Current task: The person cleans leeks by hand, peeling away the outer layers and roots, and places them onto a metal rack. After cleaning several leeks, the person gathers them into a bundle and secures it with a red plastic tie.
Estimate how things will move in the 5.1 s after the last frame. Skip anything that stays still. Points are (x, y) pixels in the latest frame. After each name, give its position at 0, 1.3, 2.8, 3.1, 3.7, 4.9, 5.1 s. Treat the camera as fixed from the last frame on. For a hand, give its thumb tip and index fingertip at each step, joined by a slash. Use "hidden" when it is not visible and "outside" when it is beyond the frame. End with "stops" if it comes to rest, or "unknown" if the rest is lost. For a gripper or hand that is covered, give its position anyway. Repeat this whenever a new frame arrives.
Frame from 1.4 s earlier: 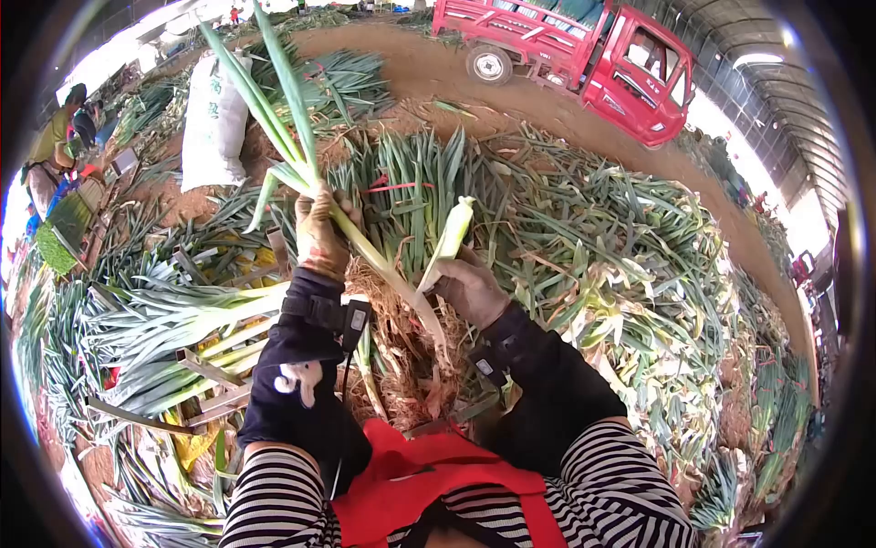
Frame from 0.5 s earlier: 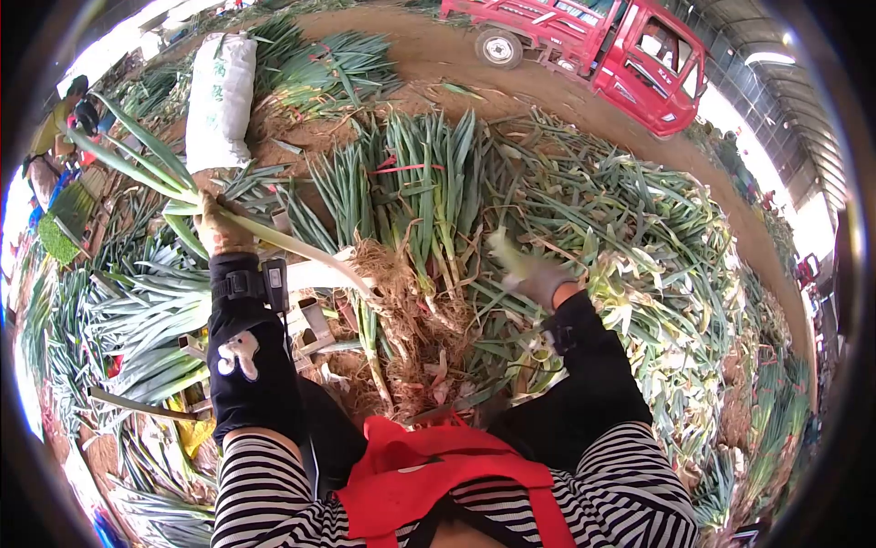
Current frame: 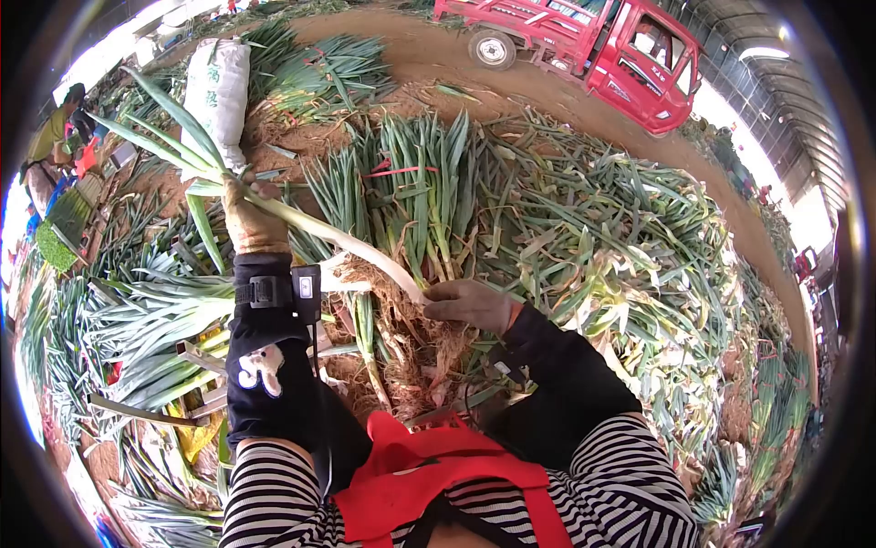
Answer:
slender leek: (274, 208) (270, 218) (287, 227) (258, 228) (248, 225) (198, 301) (197, 304)
bunch of peeled leeks: (192, 299) (192, 299) (192, 299) (192, 299) (192, 299) (192, 299) (136, 333)
left hand: (226, 175)/(238, 175) (203, 194)/(241, 149) (217, 190)/(272, 156) (190, 208)/(233, 169) (181, 209)/(235, 171) (142, 281)/(169, 286) (233, 289)/(270, 305)
right hand: (428, 311)/(421, 305) (417, 321)/(407, 301) (438, 302)/(436, 297) (486, 283)/(499, 283) (416, 295)/(402, 305) (313, 278)/(328, 254) (313, 301)/(322, 280)

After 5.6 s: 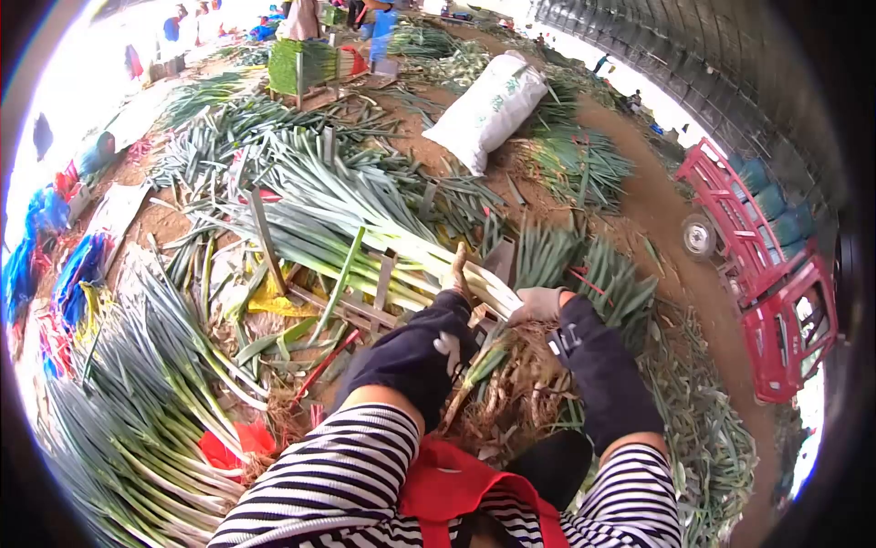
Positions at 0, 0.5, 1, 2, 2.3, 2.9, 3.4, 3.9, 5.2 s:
slender leek: (397, 238) (428, 250) (411, 229) hidden hidden outside hidden hidden hidden
bunch of peeled leeks: (390, 247) (423, 252) (403, 233) hidden hidden (140, 544) (144, 486) (144, 486) hidden
left hand: (459, 245)/(486, 262) (469, 259)/(483, 275) (460, 237)/(476, 244) unknown
right hand: (509, 324)/(516, 311) (516, 319)/(519, 326) (515, 307)/(508, 293) unknown

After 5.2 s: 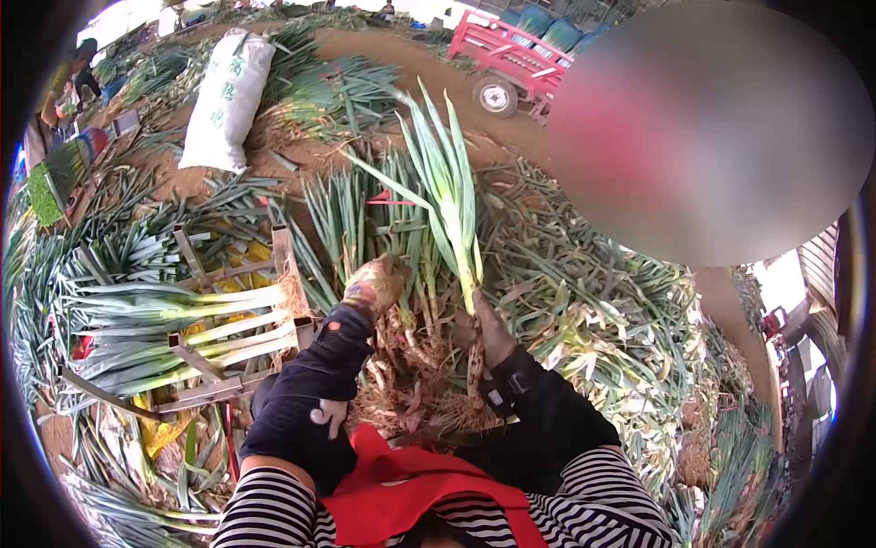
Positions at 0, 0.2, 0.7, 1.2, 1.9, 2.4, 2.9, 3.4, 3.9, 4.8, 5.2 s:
thick leafy leek: (463, 267) (452, 258) (367, 251) (350, 240) (305, 266) (320, 269) (284, 238) (295, 225) (311, 169) (148, 257) (171, 238)
left hand: (409, 271)/(398, 265) (422, 239)/(419, 234) (348, 228)/(374, 230) (328, 225)/(366, 219) (270, 202)/(296, 218) (284, 211)/(307, 223) (255, 207)/(286, 210) (276, 200)/(293, 202) (383, 243)/(365, 212) (83, 279)/(117, 233) (155, 224)/(164, 215)
right hand: (478, 292)/(460, 308) (473, 303)/(454, 315) (438, 268)/(438, 278) (430, 258)/(410, 266) (411, 398)/(418, 374) (482, 419)/(485, 416) (625, 298)/(624, 292) (453, 332)/(471, 273) (400, 300)/(381, 306) (290, 289)/(285, 286) (334, 276)/(337, 270)

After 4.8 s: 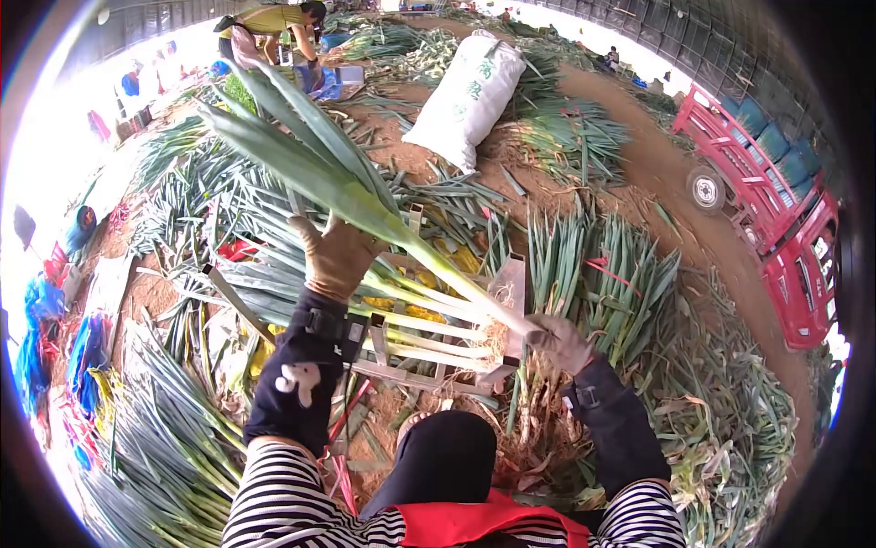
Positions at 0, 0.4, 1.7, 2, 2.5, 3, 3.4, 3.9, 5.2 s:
thick leafy leek: (397, 233) (443, 230) (596, 326) (592, 316) (574, 318) (524, 290) (444, 254) (527, 283) (521, 282)
left hand: (299, 213)/(363, 188) (434, 211)/(444, 205) (625, 313)/(671, 288) (646, 330)/(647, 316) (647, 349)/(661, 332) (541, 294)/(607, 287) (443, 227)/(472, 225) (557, 263)/(564, 254) (586, 285)/(600, 263)
right hand: (532, 337)/(520, 327) (572, 341)/(573, 335) (640, 386)/(648, 363) (637, 368)/(642, 369) (640, 353)/(637, 360) (659, 395)/(665, 401) (707, 419)/(710, 434) (645, 398)/(654, 397) (614, 384)/(613, 384)

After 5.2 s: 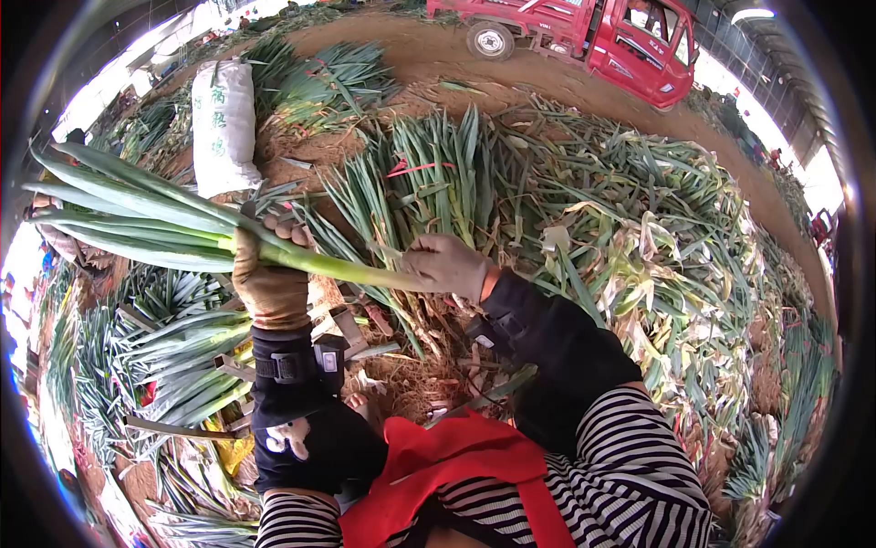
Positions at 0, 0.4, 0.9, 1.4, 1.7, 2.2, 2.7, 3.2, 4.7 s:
thick leafy leek: (274, 252) (250, 266) (229, 276) (160, 284) (177, 307) (207, 316) (215, 314) stops
left hand: (238, 233)/(253, 203) (193, 257)/(203, 222) (179, 259)/(187, 247) (154, 301)/(159, 286) (164, 326)/(166, 311) (193, 324)/(202, 328) (224, 338)/(215, 328) (153, 370)/(151, 359) (389, 241)/(397, 242)
right hand: (409, 264)/(413, 264) (470, 206)/(464, 209) (464, 244)/(468, 195) (305, 244)/(299, 224) (281, 265)/(277, 250) (293, 270)/(289, 251) (379, 289)/(382, 287) (438, 303)/(445, 302) (508, 218)/(497, 234)

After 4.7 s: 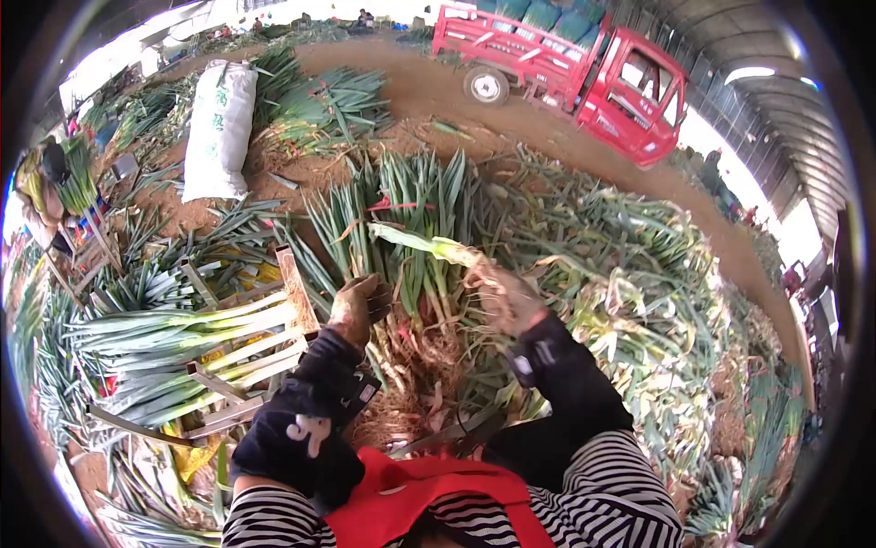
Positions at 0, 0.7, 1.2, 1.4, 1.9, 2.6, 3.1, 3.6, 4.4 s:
thick leek with straight leaves: (438, 248) (403, 239) (399, 252) (372, 248) (349, 252) (325, 241) (394, 238) (412, 246) (394, 256)
left hand: (372, 276)/(379, 278) (422, 233)/(407, 228) (407, 242)/(388, 234) (383, 243)/(364, 232) (347, 227)/(332, 232) (315, 219)/(319, 219) (386, 218)/(402, 220) (422, 242)/(427, 235) (389, 244)/(421, 221)
right hand: (487, 268)/(475, 282) (468, 316)/(482, 299) (469, 260)/(456, 261) (454, 283)/(446, 289) (470, 364)/(479, 346) (608, 290)/(625, 265) (473, 269)/(474, 265) (443, 255)/(443, 257) (438, 265)/(428, 272)

